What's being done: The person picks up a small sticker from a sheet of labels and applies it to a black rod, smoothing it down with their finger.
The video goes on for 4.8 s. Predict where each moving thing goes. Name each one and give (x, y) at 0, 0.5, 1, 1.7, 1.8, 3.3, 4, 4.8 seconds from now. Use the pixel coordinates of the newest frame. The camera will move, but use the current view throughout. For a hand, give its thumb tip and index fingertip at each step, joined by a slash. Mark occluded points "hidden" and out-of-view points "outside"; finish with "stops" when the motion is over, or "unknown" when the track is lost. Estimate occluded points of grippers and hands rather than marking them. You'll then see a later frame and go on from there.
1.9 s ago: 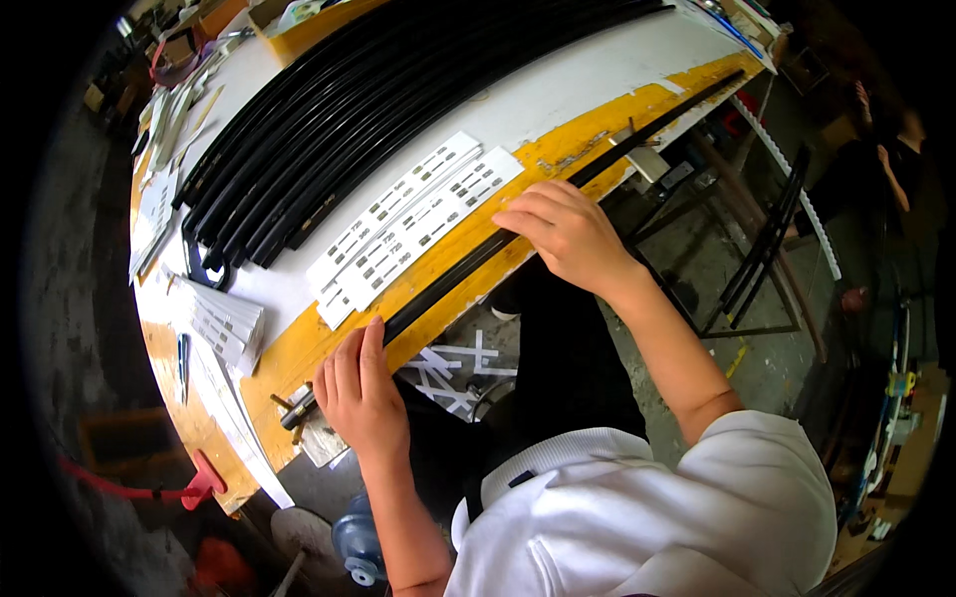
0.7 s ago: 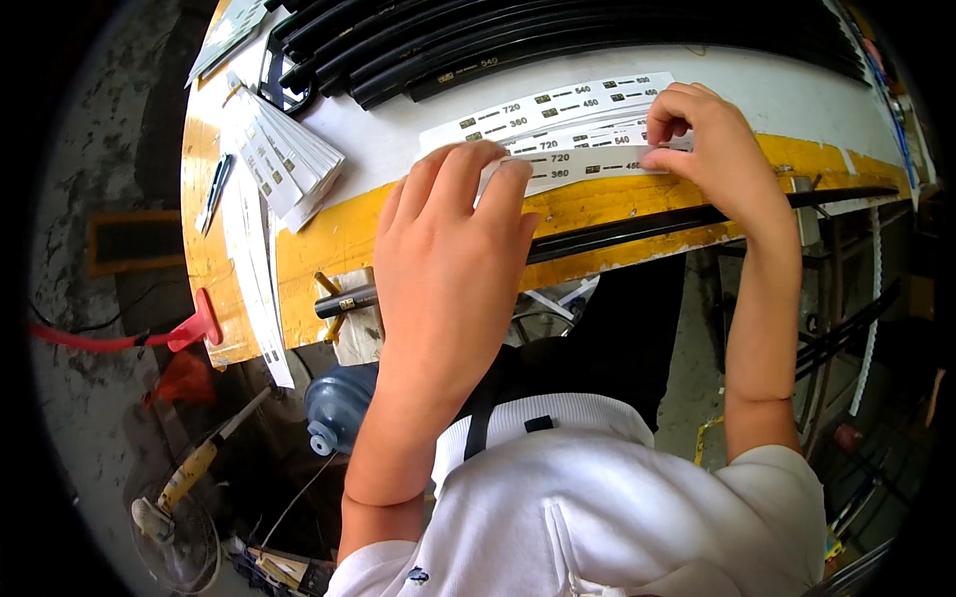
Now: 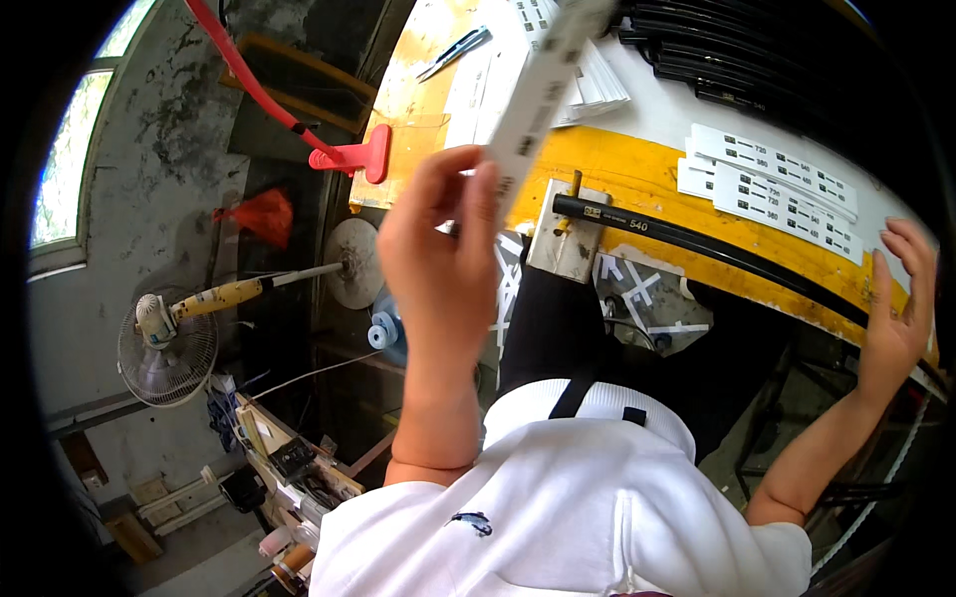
clear sticker with gold 540 lettering: hidden (807, 211) (807, 211) (803, 213) (803, 212) (725, 368) (629, 301) (620, 219)
left hand: (491, 167)/(483, 164) (782, 339)/(781, 246) (786, 332)/(772, 231) (787, 322)/(786, 228) (787, 322)/(786, 227) (697, 352)/(680, 347) (601, 305)/(583, 299) (583, 223)/(568, 225)
right hand: (885, 256)/(886, 236) (830, 241)/(832, 226) (815, 240)/(822, 220) (825, 225)/(832, 224) (826, 224)/(834, 225) (753, 373)/(770, 352) (674, 319)/(693, 311) (662, 244)/(673, 221)

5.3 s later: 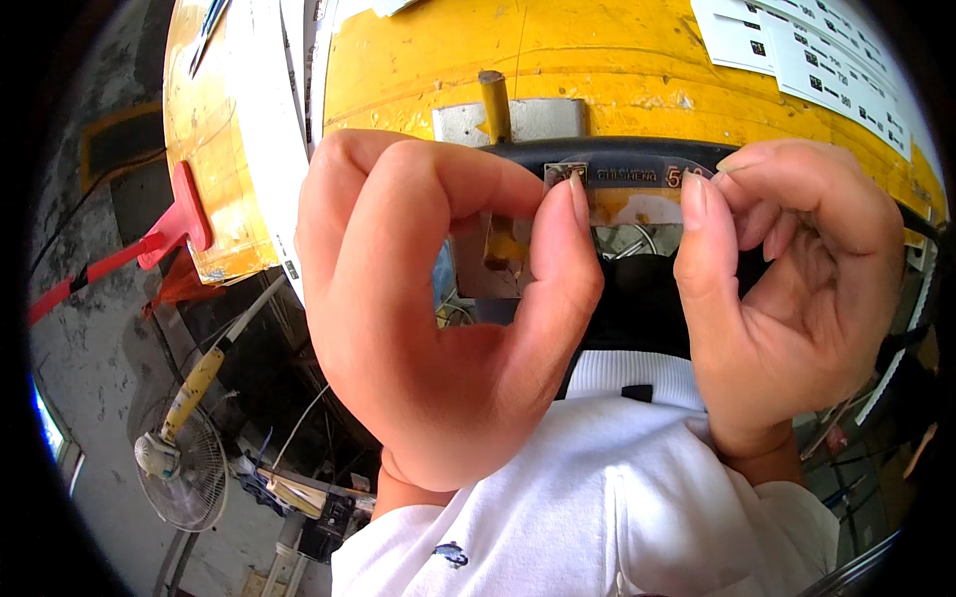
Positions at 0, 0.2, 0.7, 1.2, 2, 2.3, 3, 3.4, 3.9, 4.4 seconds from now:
clear sticker with gold 540 lettering: (624, 175) (623, 174) (619, 178) (620, 180) (627, 179) (625, 177) (630, 169) (624, 166) (644, 170) (635, 163)
left hand: (541, 189)/(507, 218) (542, 187)/(510, 223) (534, 191)/(502, 228) (541, 193)/(503, 231) (540, 190)/(507, 228) (534, 190)/(502, 228) (530, 176)/(503, 209) (496, 161)/(459, 186) (465, 169)/(458, 176) (460, 167)/(450, 176)
right hand: (693, 191)/(743, 134) (699, 190)/(765, 147) (690, 205)/(750, 158) (690, 210)/(745, 158) (690, 207)/(754, 155) (715, 203)/(764, 153) (663, 286)/(634, 174) (710, 263)/(694, 185) (665, 270)/(613, 178) (701, 288)/(653, 184)

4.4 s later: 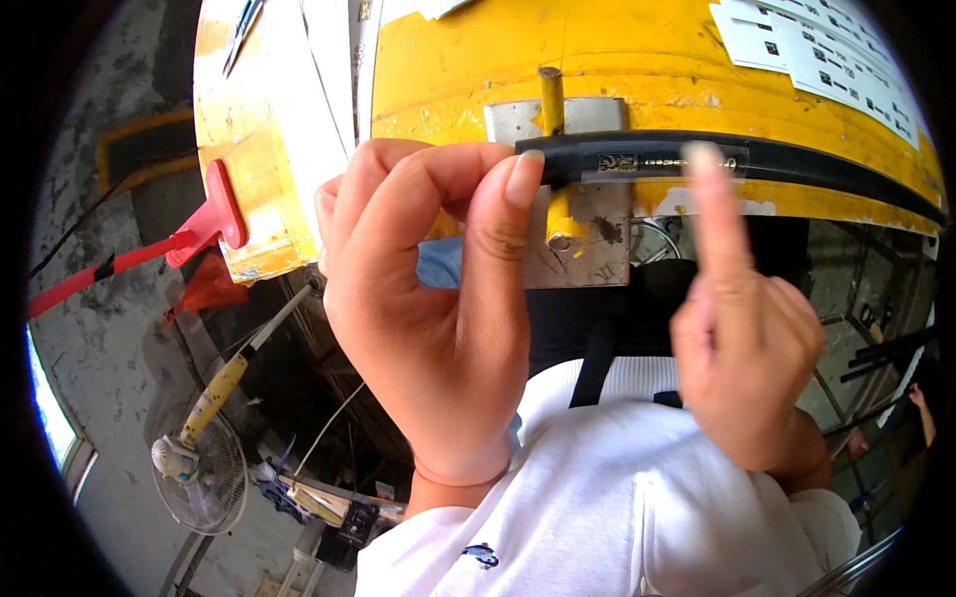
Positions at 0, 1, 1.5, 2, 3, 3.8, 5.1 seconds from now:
black rod marked 540: (807, 166) (912, 284) (926, 236) (856, 171) (872, 190) (900, 218) (872, 414)
clear sticker with gold 540 lettering: (666, 163) (802, 427) (845, 506) (862, 497) (854, 495) (867, 470) hidden
left hand: (509, 163)/(499, 172) (618, 550)/(582, 501) (776, 539)/(761, 489) (800, 576)/(787, 535) (793, 552)/(786, 519) (815, 518)/(793, 483) (796, 401)/(799, 388)

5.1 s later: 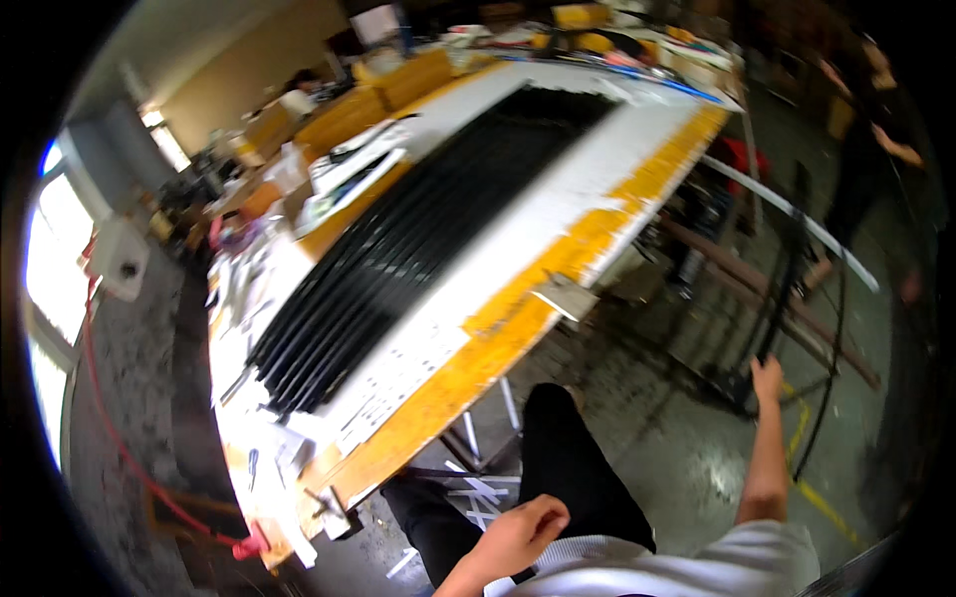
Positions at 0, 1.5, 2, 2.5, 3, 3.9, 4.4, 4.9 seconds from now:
black rod marked 540: hidden hidden (438, 288) (458, 279) (470, 309) (461, 391) (484, 372) (459, 399)
left hand: (562, 524)/(560, 516) (520, 539)/(515, 532) (445, 534)/(443, 532) (419, 488)/(404, 478) (369, 423)/(348, 411) (373, 471)/(365, 450) (376, 476)/(367, 459) (379, 477)/(367, 458)
right hand: (753, 358)/(764, 355) (546, 320)/(542, 314) (448, 264)/(428, 257) (456, 269)/(437, 267) (494, 276)/(453, 277) (468, 370)/(436, 373) (459, 401)/(439, 393) (451, 398)/(433, 388)

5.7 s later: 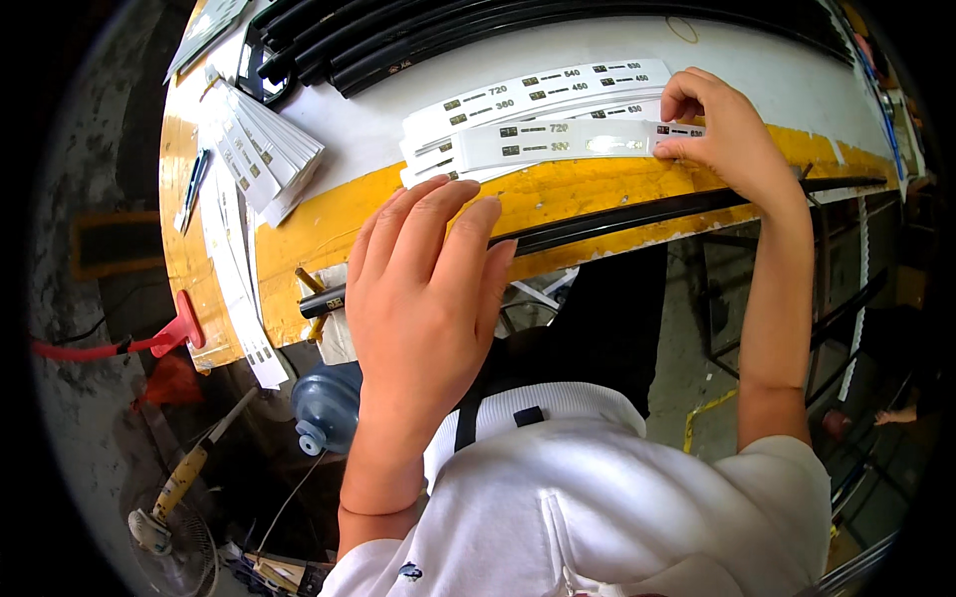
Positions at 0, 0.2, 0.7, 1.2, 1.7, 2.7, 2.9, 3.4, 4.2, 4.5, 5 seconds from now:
white label strip: (575, 140) (568, 137) (614, 221) (217, 203) hidden hidden hidden hidden hidden hidden hidden
clear sticker with gold 540 lettering: hidden hidden hidden hidden (603, 130) (603, 130) (603, 130) (605, 131) (594, 407) (509, 438) (410, 420)
left hand: (494, 243)/(485, 207) (499, 242)/(491, 208) (535, 287)/(543, 231) (219, 294)/(218, 296) (611, 257)/(575, 179) (631, 263)/(572, 170) (627, 263)/(572, 171) (626, 259)/(571, 175) (582, 370)/(571, 321) (493, 422)/(485, 416) (398, 411)/(382, 413)
right hand: (661, 141)/(673, 118) (668, 142)/(685, 134) (713, 166)/(676, 154) (710, 137)/(694, 109) (675, 150)/(670, 128) (646, 144)/(655, 131) (639, 133)/(649, 122) (640, 130)/(651, 124) (654, 408)/(678, 373) (578, 408)/(594, 380) (478, 403)/(484, 384)

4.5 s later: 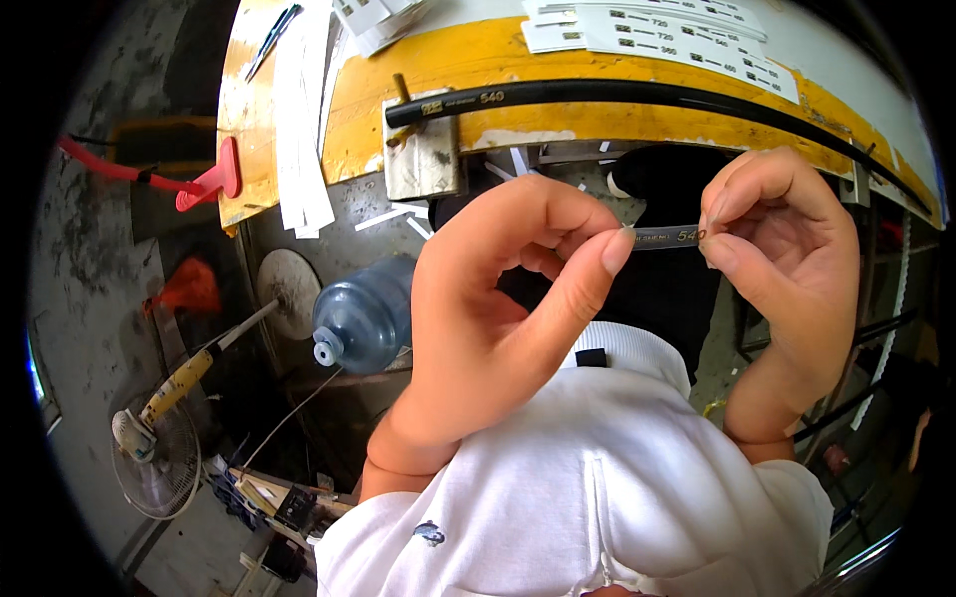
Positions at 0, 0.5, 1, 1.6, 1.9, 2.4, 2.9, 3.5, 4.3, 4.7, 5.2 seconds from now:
black rod marked 540: (717, 103) (717, 103) (717, 103) (717, 103) (717, 103) (750, 117) (634, 88) (617, 99) stops
clear sticker with gold 540 lettering: (660, 237) (519, 219) (458, 108) (471, 103) (471, 99) (509, 66) (508, 94) (450, 124) (464, 103) stops
left hand: (621, 243)/(607, 243) (489, 231)/(463, 234) (428, 126)/(403, 130) (437, 127)/(418, 133) (435, 134)/(410, 116) (455, 136)/(444, 100) (394, 135)/(399, 97) (420, 146)/(391, 169) (438, 124)/(413, 131) stops
right hand: (714, 245)/(733, 212) (595, 230)/(613, 199) (542, 115)/(539, 96) (553, 121)/(548, 80) (565, 120)/(558, 77) (554, 105)/(560, 67) (580, 153)/(588, 104) (543, 140)/(537, 61) (540, 109)/(536, 53) (536, 111)/(536, 44) (537, 118)/(538, 45)

